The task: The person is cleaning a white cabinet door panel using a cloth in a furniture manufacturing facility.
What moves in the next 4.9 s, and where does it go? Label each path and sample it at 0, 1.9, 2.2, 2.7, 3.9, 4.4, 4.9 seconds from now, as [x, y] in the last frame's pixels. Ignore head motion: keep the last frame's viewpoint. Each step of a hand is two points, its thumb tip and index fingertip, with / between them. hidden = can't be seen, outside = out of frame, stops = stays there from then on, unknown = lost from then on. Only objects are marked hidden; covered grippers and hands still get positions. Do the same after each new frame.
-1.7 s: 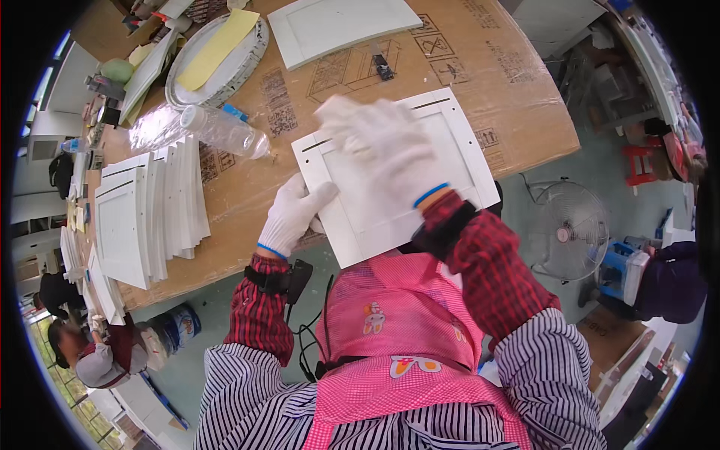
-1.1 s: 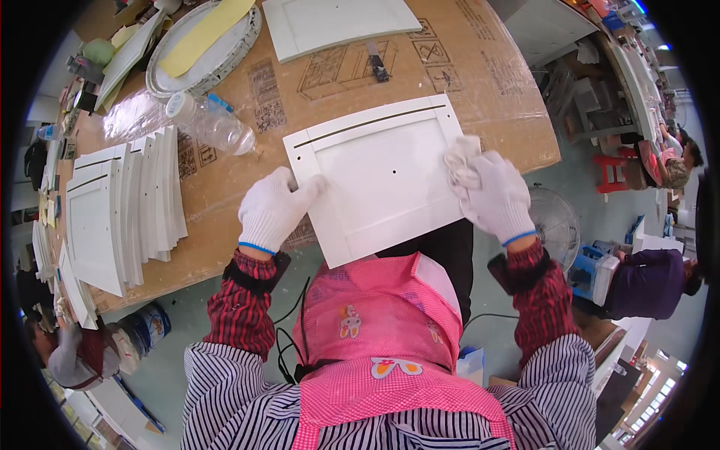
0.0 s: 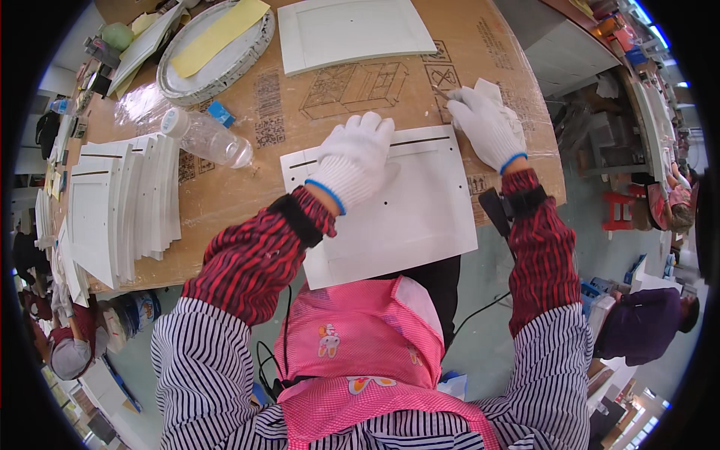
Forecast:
white cabinet door panel: [385, 205] [358, 222] stops
small dark scraper blade: [447, 97] [426, 199] [427, 205] [431, 160] [432, 144] [434, 165] [439, 148]
left hand: [391, 164]/[388, 125] [376, 174]/[376, 146] [379, 172]/[379, 143] stops
right hand: [456, 103]/[456, 99] [434, 212]/[427, 200] [436, 213]/[431, 201] [438, 166]/[432, 152] [441, 160]/[434, 146] [443, 170]/[434, 158] [444, 155]/[441, 142]

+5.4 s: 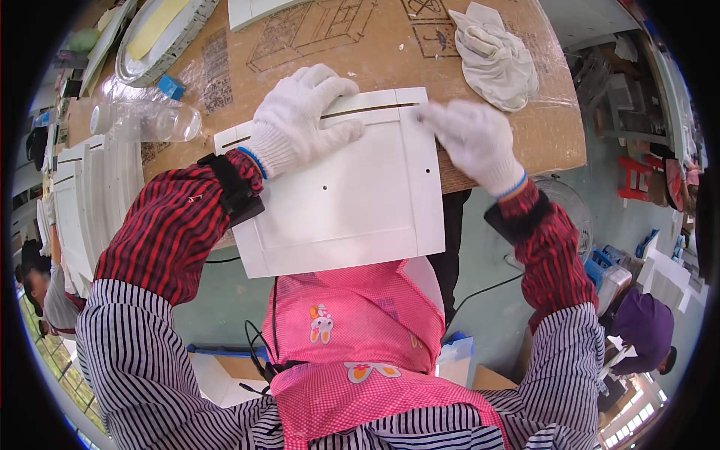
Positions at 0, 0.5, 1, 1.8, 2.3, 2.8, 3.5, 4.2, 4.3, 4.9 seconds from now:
white cabinet door panel: [330, 188] [330, 186] [328, 185] [327, 185] [328, 183] [327, 180] [369, 163] [366, 162] [364, 165] [356, 168]
small dark scraper blade: [419, 117] hidden hidden [408, 150] hidden hidden hidden hidden hidden hidden
left hand: [352, 128]/[347, 94] [348, 122]/[346, 88] [350, 122]/[347, 88] [349, 125]/[347, 91] [355, 121]/[349, 86] [353, 118]/[346, 85] [363, 99]/[340, 66] [358, 98]/[336, 70] [355, 99]/[334, 72] [303, 127]/[260, 83]
right hand: [434, 127]/[420, 108] [448, 211]/[424, 203] [450, 206]/[428, 195] [421, 159]/[408, 140] [437, 178]/[417, 161] [449, 253]/[427, 245] [455, 183]/[451, 168] [473, 177]/[461, 161] [432, 208]/[422, 198] [500, 154]/[503, 139]

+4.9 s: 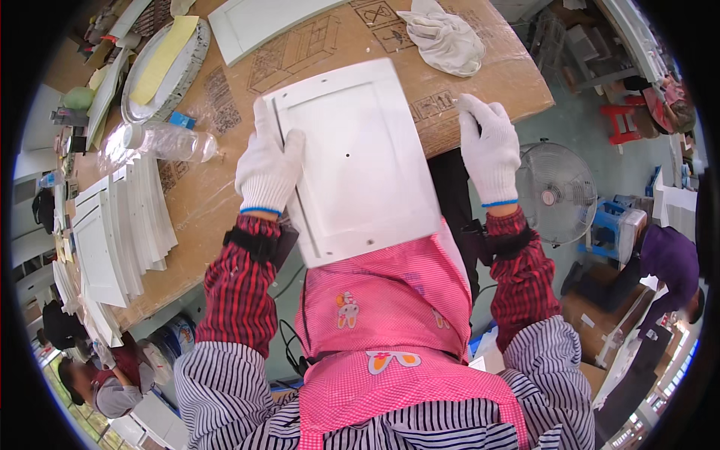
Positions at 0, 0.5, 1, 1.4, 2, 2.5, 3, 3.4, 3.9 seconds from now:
white cabinet door panel: [350, 157] [359, 159] [363, 159] [365, 160] [364, 158] [346, 155] [341, 157] [332, 160] [333, 158]
left hand: [298, 132]/[256, 105] [305, 129]/[276, 96] [308, 126]/[286, 100] [307, 126]/[287, 101] [307, 127]/[286, 102] [299, 104]/[293, 78] [300, 101]/[293, 74] stops
right hand: [463, 111]/[462, 98] [371, 77]/[366, 66] [367, 92]/[356, 81] [370, 82]/[361, 73] [369, 82]/[360, 73] [374, 69]/[360, 66] [367, 95]/[342, 84] [389, 128]/[362, 126] [423, 181]/[395, 178]

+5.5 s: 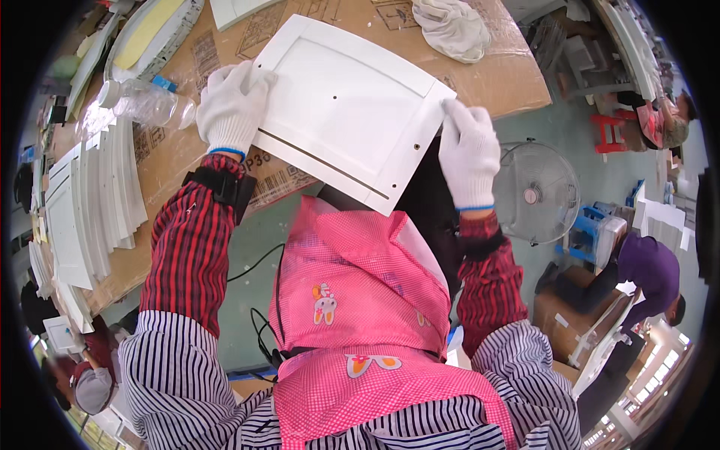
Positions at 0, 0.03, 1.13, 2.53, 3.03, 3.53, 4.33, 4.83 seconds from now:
right hand: [448, 118]/[447, 105] [452, 107]/[451, 95] [434, 136]/[421, 123] [425, 158]/[414, 149] [408, 197]/[394, 188] [408, 189]/[392, 177] [441, 108]/[430, 100] [443, 95]/[432, 83]

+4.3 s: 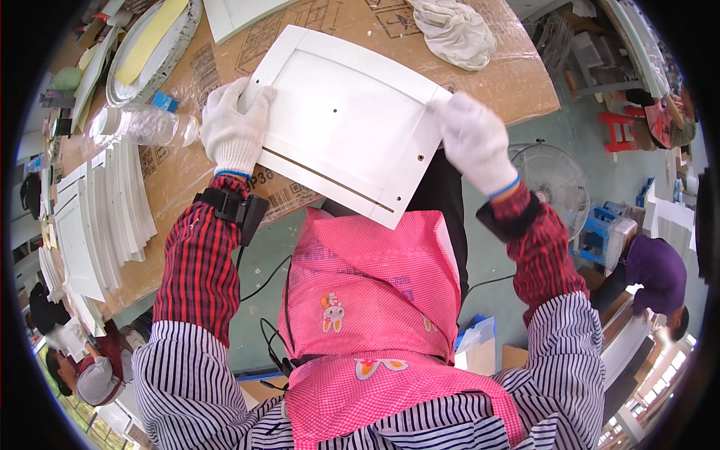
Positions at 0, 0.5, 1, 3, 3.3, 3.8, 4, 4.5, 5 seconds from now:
white cabinet door panel: [336, 116] [334, 114] [333, 112] [335, 108] [333, 98] [314, 74] [314, 74] stops
small dark scraper blade: hidden [436, 91] hidden hidden [467, 89] hidden hidden hidden hidden
left hand: [266, 92]/[243, 83] [265, 91]/[240, 84] [264, 92]/[240, 85] [266, 91]/[242, 81] [262, 93]/[233, 61] [283, 140]/[269, 115] [290, 135]/[279, 97] [283, 124]/[264, 86] [270, 116]/[264, 87]
right hand: [445, 119]/[433, 111] [447, 105]/[435, 92] [446, 94]/[440, 82] [430, 149]/[421, 145] [473, 96]/[470, 87] [426, 63]/[426, 54] [367, 103]/[361, 98] [325, 138]/[317, 130] [326, 151]/[323, 143]

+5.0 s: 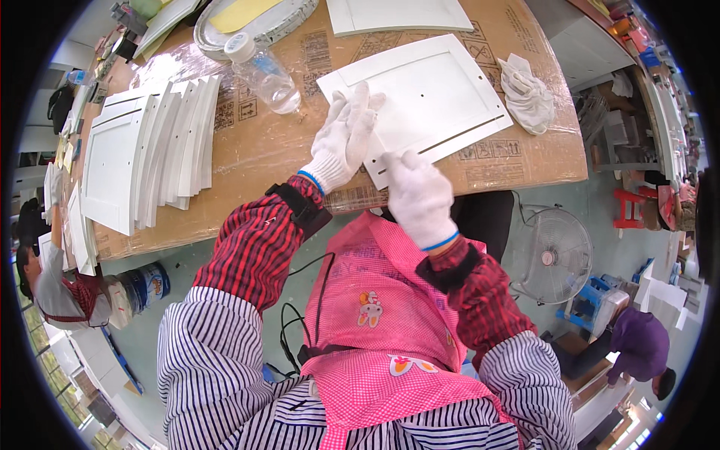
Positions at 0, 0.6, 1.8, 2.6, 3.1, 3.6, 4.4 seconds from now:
white cabinet door panel: [419, 98] [429, 99] [401, 110] stops
left hand: [376, 115]/[372, 88] [382, 81]/[371, 59] [389, 176]/[369, 116] [382, 166]/[375, 119] [382, 168]/[376, 119] [383, 170]/[377, 121] [383, 162]/[377, 120]
right hand: [412, 164]/[411, 156] [491, 125]/[487, 120] [429, 185]/[422, 173] [460, 168]/[460, 161] [481, 156]/[481, 150] [475, 159]/[476, 149] [441, 183]/[435, 167]

